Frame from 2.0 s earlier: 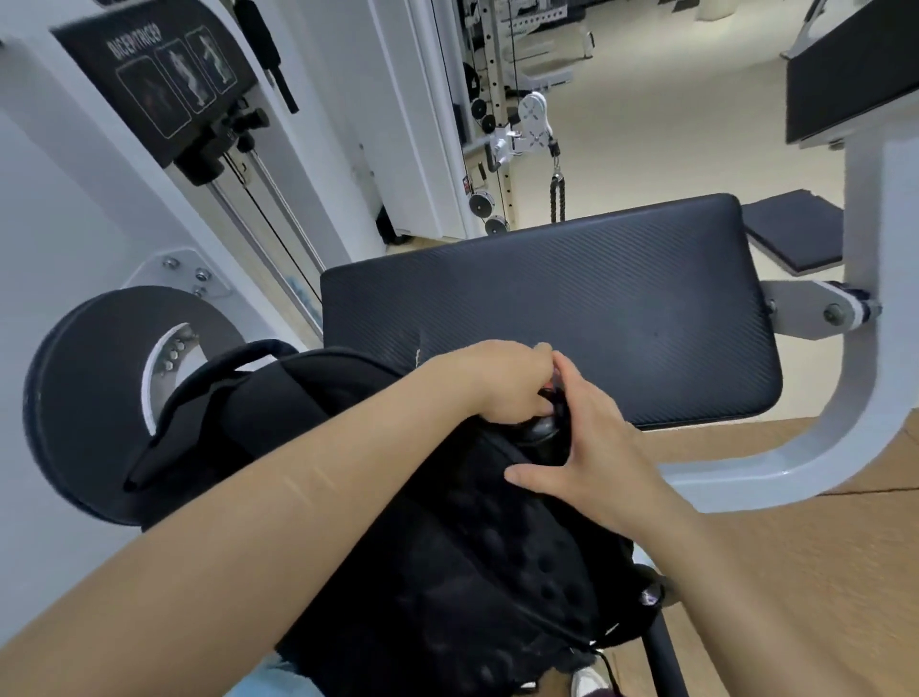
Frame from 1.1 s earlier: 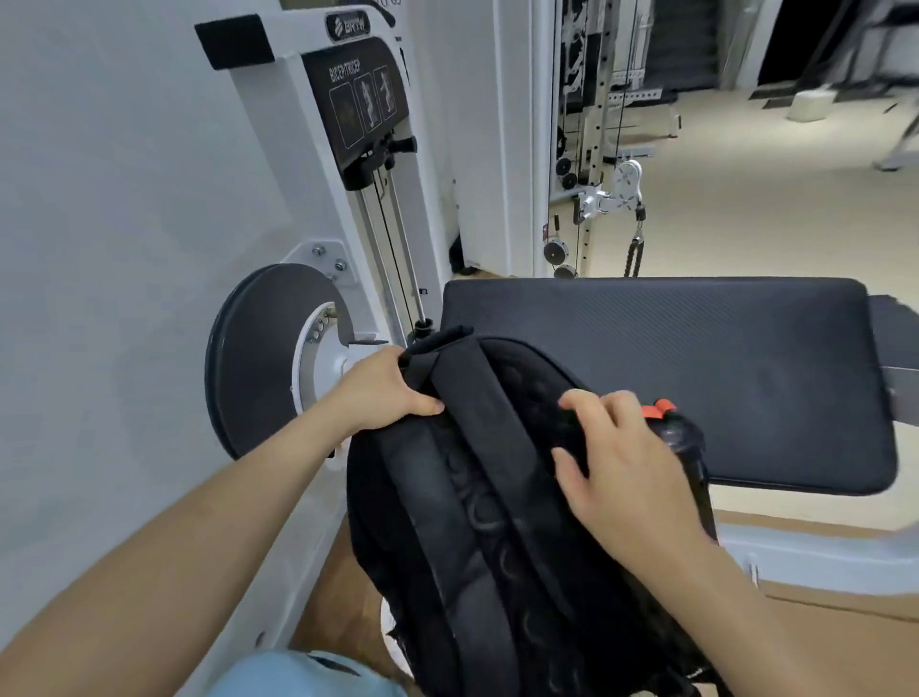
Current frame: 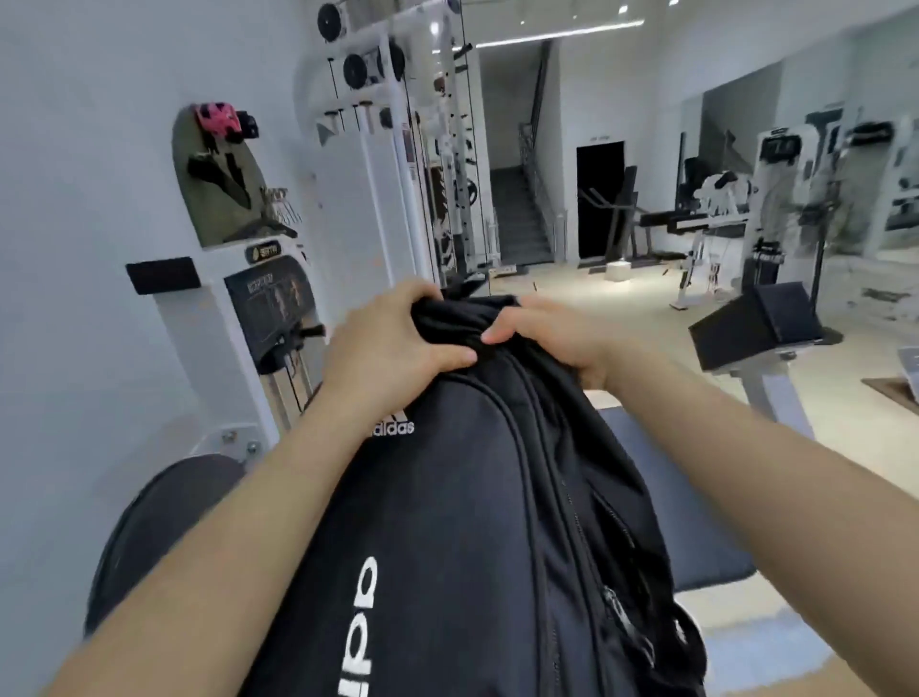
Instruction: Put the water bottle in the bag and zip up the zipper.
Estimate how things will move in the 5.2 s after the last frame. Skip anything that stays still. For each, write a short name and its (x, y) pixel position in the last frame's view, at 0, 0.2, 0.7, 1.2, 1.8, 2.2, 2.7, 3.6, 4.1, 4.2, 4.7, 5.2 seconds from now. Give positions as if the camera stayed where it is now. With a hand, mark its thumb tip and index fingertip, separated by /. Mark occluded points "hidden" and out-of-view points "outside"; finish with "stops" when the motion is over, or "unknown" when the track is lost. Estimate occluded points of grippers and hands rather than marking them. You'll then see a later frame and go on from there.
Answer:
black Adidas backpack: (481, 539) (518, 646) (514, 675) (537, 686) (538, 675) (535, 677) (561, 675) (553, 657) (510, 618) (492, 611) (505, 638) (545, 665)
left hand: (480, 353)/(447, 305) (476, 518)/(461, 504) (503, 587)/(543, 565) (535, 585)/(558, 601) (647, 647)/(628, 619) (627, 615)/(612, 605) (602, 563)/(592, 563) (563, 500)/(551, 506) (496, 449)/(487, 463) (469, 445)/(462, 462) (440, 458)/(434, 480) (499, 450)/(492, 473)
right hand: (480, 346)/(465, 345) (513, 496)/(514, 456) (541, 652)/(547, 616) (621, 654)/(619, 655) (653, 641)/(664, 645) (655, 644)/(648, 632) (654, 630)/(656, 637) (592, 548)/(587, 544) (497, 488)/(500, 474) (485, 480)/(486, 464) (552, 491)/(536, 482) (511, 477)/(506, 472)

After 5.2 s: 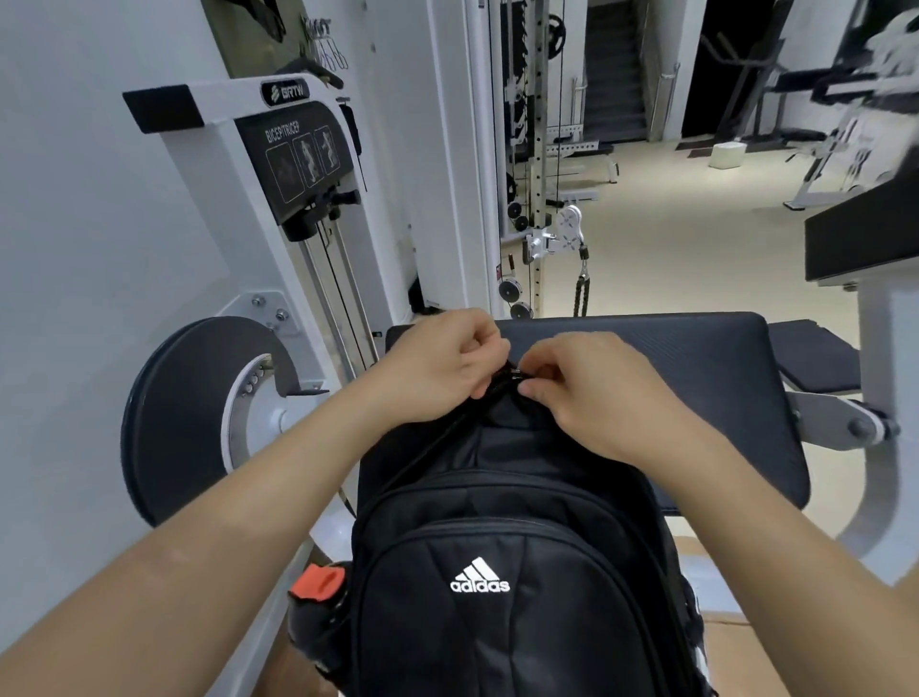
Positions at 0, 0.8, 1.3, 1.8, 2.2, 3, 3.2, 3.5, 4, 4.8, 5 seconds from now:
black Adidas backpack: (517, 575) (538, 527) (537, 497) (572, 507) (585, 517) (602, 523) (596, 526) (604, 527) (615, 515) (568, 502) (562, 501)
black water bottle with orange lid clip: (320, 611) (341, 581) (352, 590) (377, 543) (383, 549) (428, 623) (414, 605) (414, 616) (408, 575) (381, 464) (372, 465)
left hand: (505, 342)/(493, 367) (466, 370)/(442, 405) (481, 295)/(473, 338) (466, 376)/(440, 406) (465, 392)/(439, 420) (441, 486)/(426, 501) (432, 510)/(410, 530) (431, 535)/(408, 541) (409, 508)/(396, 519) (494, 471)/(478, 387) (491, 471)/(452, 377)
right hand: (517, 374)/(513, 368) (566, 347)/(564, 350) (492, 347)/(474, 298) (573, 330)/(563, 317) (498, 389)/(493, 381) (449, 494)/(453, 479) (474, 496)/(477, 487) (477, 500)/(478, 494) (470, 479)/(475, 472) (617, 436)/(659, 364) (616, 433)/(651, 372)

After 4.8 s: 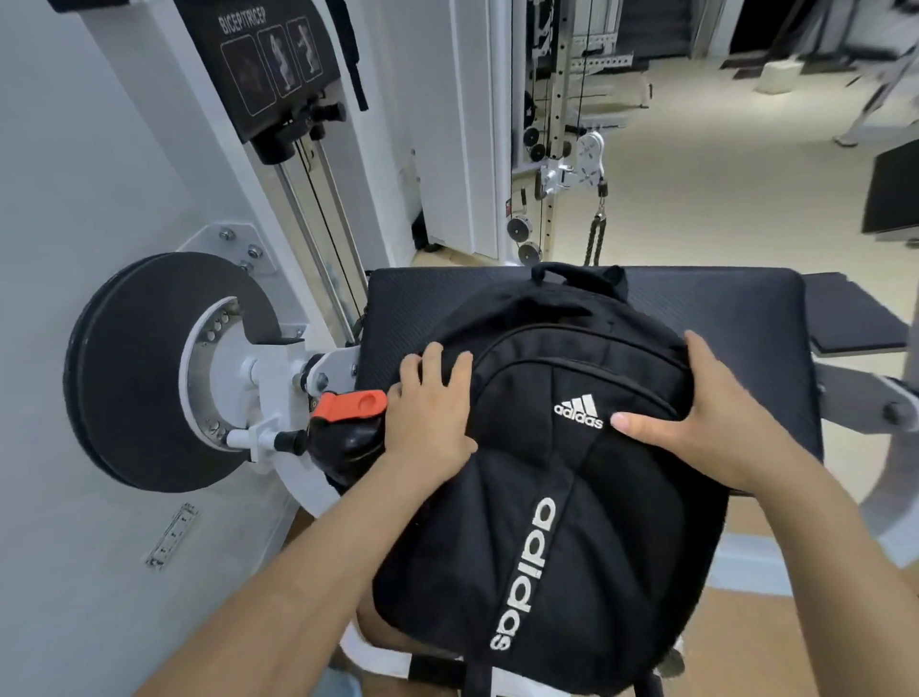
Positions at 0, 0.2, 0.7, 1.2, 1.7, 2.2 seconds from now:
black Adidas backpack: (553, 481) (547, 478) (370, 483) outside outside outside
black water bottle with orange lid clip: (346, 431) (337, 430) (14, 689) hidden outside outside
left hand: (475, 439)/(463, 346) (472, 439)/(435, 332) (211, 485)/(190, 487) outside outside outside
right hand: (615, 418)/(675, 331) (615, 409)/(664, 338) (377, 407)/(446, 361) outside outside outside

